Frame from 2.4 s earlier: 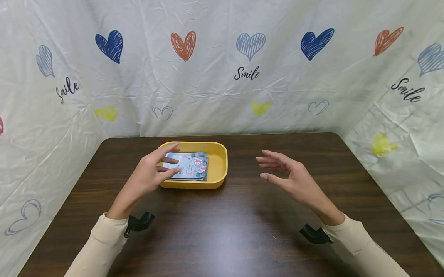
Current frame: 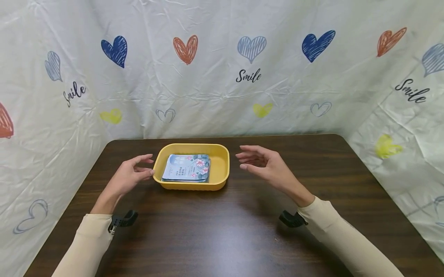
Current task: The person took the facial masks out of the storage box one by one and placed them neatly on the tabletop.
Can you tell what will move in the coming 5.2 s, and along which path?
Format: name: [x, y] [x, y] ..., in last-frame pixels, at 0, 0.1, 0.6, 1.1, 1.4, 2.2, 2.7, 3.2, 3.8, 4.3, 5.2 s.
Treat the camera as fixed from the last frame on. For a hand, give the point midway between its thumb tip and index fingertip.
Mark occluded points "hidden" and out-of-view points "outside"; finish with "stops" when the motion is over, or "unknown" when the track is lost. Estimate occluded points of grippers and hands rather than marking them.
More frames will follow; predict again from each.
right hand: [247, 159] [246, 158] [240, 156] [234, 153] [230, 153] [217, 150] [212, 152] [205, 153] [200, 156] [199, 157] [206, 151]

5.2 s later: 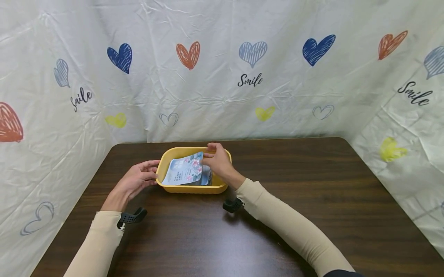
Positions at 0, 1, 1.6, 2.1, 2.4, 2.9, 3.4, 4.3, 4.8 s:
blue floral facial mask packet: [185, 169] [187, 167] [197, 163] [215, 157] [224, 155] [238, 152] [250, 152] [257, 164] [256, 166]
right hand: [208, 154] [203, 160] [214, 155] [234, 150] [244, 147] [259, 145] [271, 146] [277, 155] [279, 156]

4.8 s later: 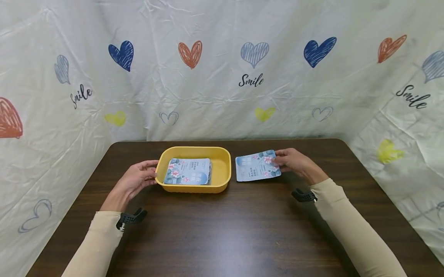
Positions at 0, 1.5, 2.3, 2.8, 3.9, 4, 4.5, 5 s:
right hand: [279, 156] [246, 147] [223, 148] [212, 152] [206, 159] [207, 158] [204, 159] [203, 162]

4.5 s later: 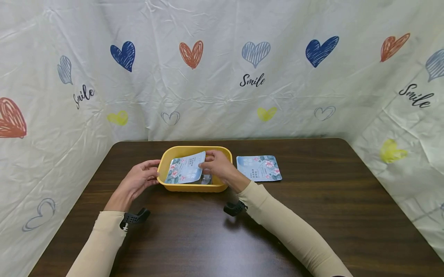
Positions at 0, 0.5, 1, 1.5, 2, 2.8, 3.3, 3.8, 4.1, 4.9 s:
blue floral facial mask packet: [186, 168] [187, 167] [193, 163] [204, 160] [219, 157] [245, 153] [261, 155] [274, 156] [281, 156] [299, 164]
right hand: [206, 159] [204, 162] [212, 157] [225, 154] [240, 152] [268, 149] [285, 150] [299, 151] [307, 152] [327, 158]

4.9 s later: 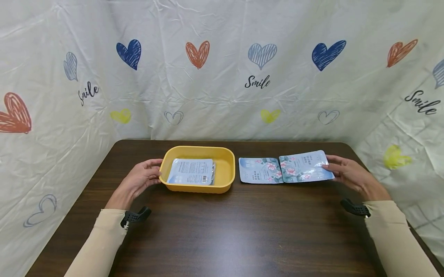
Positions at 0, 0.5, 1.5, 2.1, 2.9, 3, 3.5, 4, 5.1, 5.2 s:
right hand: [330, 162] [332, 164] [307, 149] [282, 147] [251, 145] [249, 146] [233, 150] [221, 152] [204, 161] [204, 161]

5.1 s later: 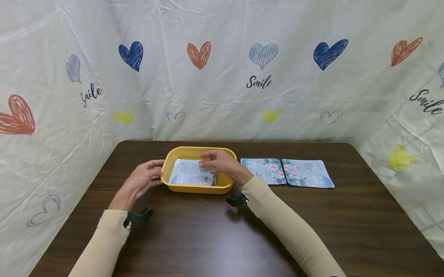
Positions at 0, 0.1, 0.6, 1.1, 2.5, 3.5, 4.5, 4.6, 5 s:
pale blue facial mask packet with printed text: [193, 172] [193, 172] [193, 172] [190, 170] [197, 164] [227, 162] [259, 175] [262, 178] [268, 192]
right hand: [206, 161] [206, 161] [208, 162] [214, 158] [217, 157] [251, 156] [284, 170] [287, 173] [294, 185]

